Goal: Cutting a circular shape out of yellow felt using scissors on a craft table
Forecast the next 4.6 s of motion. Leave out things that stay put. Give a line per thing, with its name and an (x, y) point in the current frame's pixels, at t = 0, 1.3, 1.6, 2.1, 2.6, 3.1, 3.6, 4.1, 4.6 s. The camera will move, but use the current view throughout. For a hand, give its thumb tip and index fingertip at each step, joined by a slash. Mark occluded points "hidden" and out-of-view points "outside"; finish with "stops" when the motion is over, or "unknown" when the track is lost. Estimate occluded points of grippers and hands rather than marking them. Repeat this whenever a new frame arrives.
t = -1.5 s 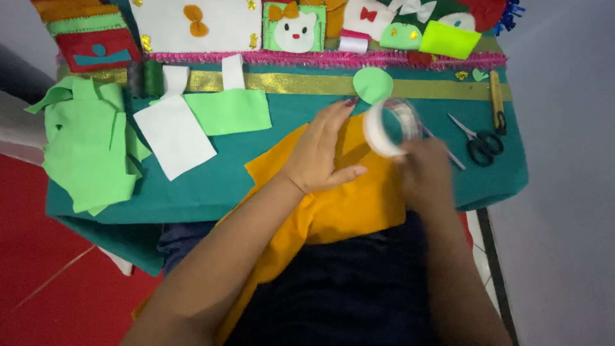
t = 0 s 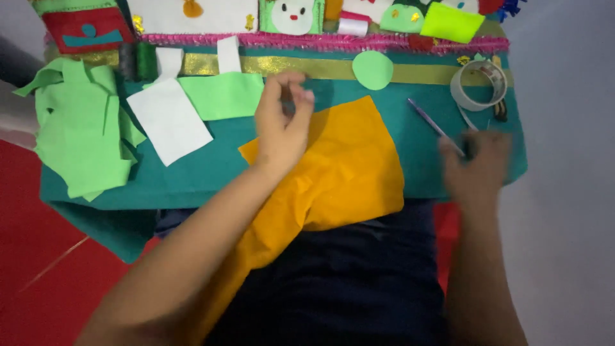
long yellow felt sheet: (306, 192) (274, 216) (275, 219) (267, 222) (266, 238) (259, 186) stops
black-handled scissors: (471, 130) (471, 130) (471, 130) (471, 130) (471, 130) (471, 130) (471, 130) (479, 140) (478, 187)
left hand: (306, 90)/(305, 81) (271, 243)/(247, 191) (273, 209)/(259, 192) (294, 207)/(275, 165) (295, 224)/(258, 198) (272, 172)/(230, 141) (377, 170)/(343, 115) (360, 142)/(376, 135) (372, 151)/(394, 146)
right hand: (443, 140)/(460, 138) (408, 180)/(406, 180) (402, 167)/(406, 157) (362, 173)/(363, 162) (375, 179)/(373, 169) (384, 165)/(388, 158) (408, 151)/(413, 152) (476, 148)/(481, 146) (470, 195)/(480, 168)

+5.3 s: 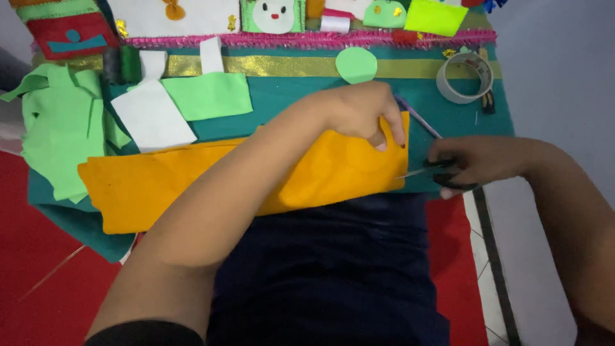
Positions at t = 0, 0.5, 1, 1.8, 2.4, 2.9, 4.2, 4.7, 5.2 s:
black-handled scissors: (434, 170) (434, 163) (432, 168) (421, 169) (409, 172) (399, 176) (407, 179) (398, 229) (392, 202)
left hand: (384, 147)/(400, 144) (382, 143)/(402, 147) (383, 144)/(403, 148) (384, 143)/(404, 147) (385, 144)/(405, 145) (385, 146)/(407, 148) (345, 159)/(387, 114) (345, 161)/(373, 157) (355, 152)/(384, 156)
right hand: (441, 195)/(434, 178) (445, 184)/(436, 172) (445, 186)/(440, 176) (433, 185)/(427, 177) (422, 185)/(400, 178) (407, 193)/(414, 190) (417, 200)/(406, 184) (390, 251)/(393, 248) (388, 231)/(402, 215)

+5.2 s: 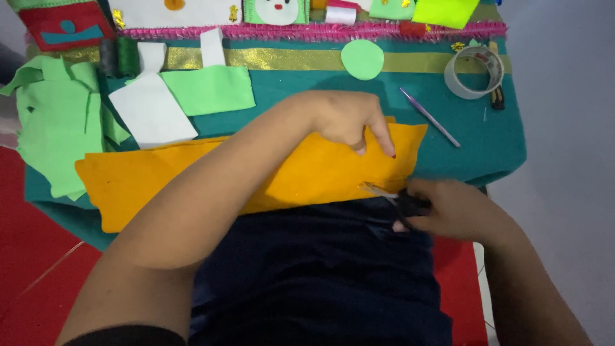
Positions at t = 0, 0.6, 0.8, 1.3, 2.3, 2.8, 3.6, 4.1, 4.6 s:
black-handled scissors: (399, 200) (394, 193) (395, 195) (368, 214) (364, 209) (359, 198) (355, 191) (357, 191) (361, 196)
left hand: (362, 149)/(392, 153) (365, 146)/(396, 148) (360, 144)/(392, 140) (356, 143)/(391, 138) (345, 139)/(379, 130) (346, 153)/(382, 127) (340, 160)/(381, 125) (342, 169)/(385, 134) (346, 177)/(393, 139)
right hand: (395, 230)/(409, 213) (402, 209)/(396, 199) (392, 217)/(396, 205) (361, 225)/(370, 241) (352, 218)/(362, 232) (350, 211)/(346, 214) (346, 205)/(345, 209) (346, 207)/(345, 212) (344, 215)/(346, 219)

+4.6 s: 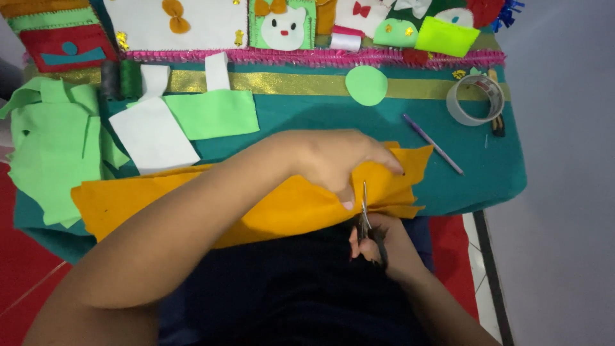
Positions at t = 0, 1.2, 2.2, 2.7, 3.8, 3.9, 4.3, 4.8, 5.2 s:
black-handled scissors: (366, 224) (368, 217) (458, 197) (369, 201) (384, 156) (368, 164) (336, 133) (325, 153) (326, 154)
small yellow felt square: hidden hidden (365, 146) (322, 157) (272, 126) (272, 126) (291, 83) (290, 84) (303, 93)
left hand: (353, 207)/(400, 169) (363, 205)/(405, 175) (343, 138)/(351, 117) (312, 166)/(320, 150) (281, 141)/(274, 124) (284, 141)/(273, 122) (305, 101)/(292, 77) (309, 101)/(285, 68) (320, 116)/(316, 96)
right hand: (350, 245)/(350, 247) (356, 238)/(349, 230) (425, 209)/(448, 168) (345, 221)/(326, 190) (360, 160)/(363, 151) (338, 174)/(351, 156) (319, 141)/(317, 145) (321, 154)/(308, 171) (319, 161)/(306, 168)

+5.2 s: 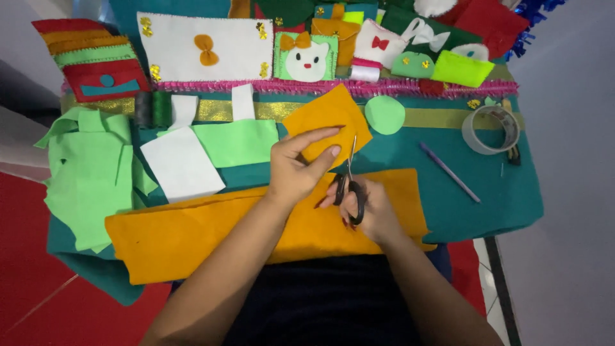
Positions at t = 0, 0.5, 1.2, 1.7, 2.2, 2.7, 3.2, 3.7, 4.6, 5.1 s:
black-handled scissors: (349, 185) (347, 190) (347, 191) (346, 190) (346, 193) (349, 195) (345, 197) (347, 194) (349, 193) (352, 195)
small yellow felt square: (328, 127) (310, 130) (305, 132) (315, 135) (318, 140) (319, 141) (315, 141) (316, 141) (316, 144) (320, 147)
left hand: (343, 148)/(341, 130) (324, 153)/(313, 129) (327, 155)/(301, 126) (334, 163)/(318, 131) (334, 163)/(323, 138) (337, 169)/(325, 147) (338, 168)/(327, 148) (331, 163)/(319, 137) (334, 165)/(321, 139) (348, 174)/(328, 150)
right hand: (343, 193)/(327, 196) (339, 197)/(342, 218) (335, 207)/(331, 202) (329, 208)/(329, 203) (321, 218)/(328, 205) (335, 200)/(342, 213) (329, 210)/(340, 214) (327, 208)/(331, 209) (327, 206)/(341, 210) (335, 204)/(345, 209)

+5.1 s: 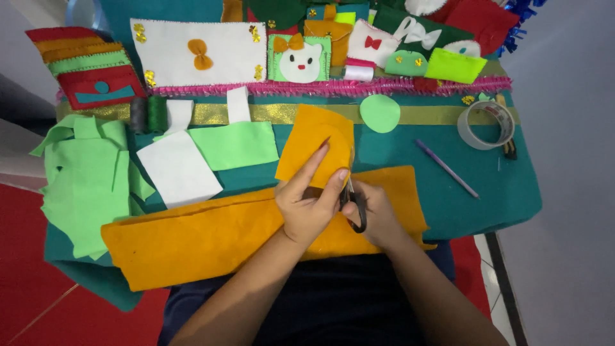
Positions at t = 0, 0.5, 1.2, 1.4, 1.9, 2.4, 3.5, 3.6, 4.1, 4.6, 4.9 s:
black-handled scissors: (351, 194) (352, 194) (354, 193) (354, 193) (354, 191) (358, 194) (367, 200) stops
small yellow felt square: (317, 147) (319, 150) (321, 153) (321, 154) (322, 153) (323, 150) (333, 163) (333, 163) (331, 160) stops
left hand: (346, 173)/(325, 149) (348, 173)/(327, 150) (341, 168)/(329, 145) (342, 168)/(330, 145) (341, 169)/(327, 144) (347, 165)/(334, 142) (356, 181)/(340, 160) (354, 178)/(340, 154) (354, 180)/(342, 154) (353, 181)/(341, 160) (346, 182)/(335, 164)
right hand: (333, 204)/(344, 209) (338, 204)/(349, 212) (334, 197)/(349, 210) (332, 197)/(347, 210) (328, 201)/(344, 209) (342, 210)/(350, 213) (354, 209)/(365, 216) (348, 210)/(361, 215) (344, 220)/(346, 213) (340, 220)/(353, 218) (343, 221)/(347, 214)

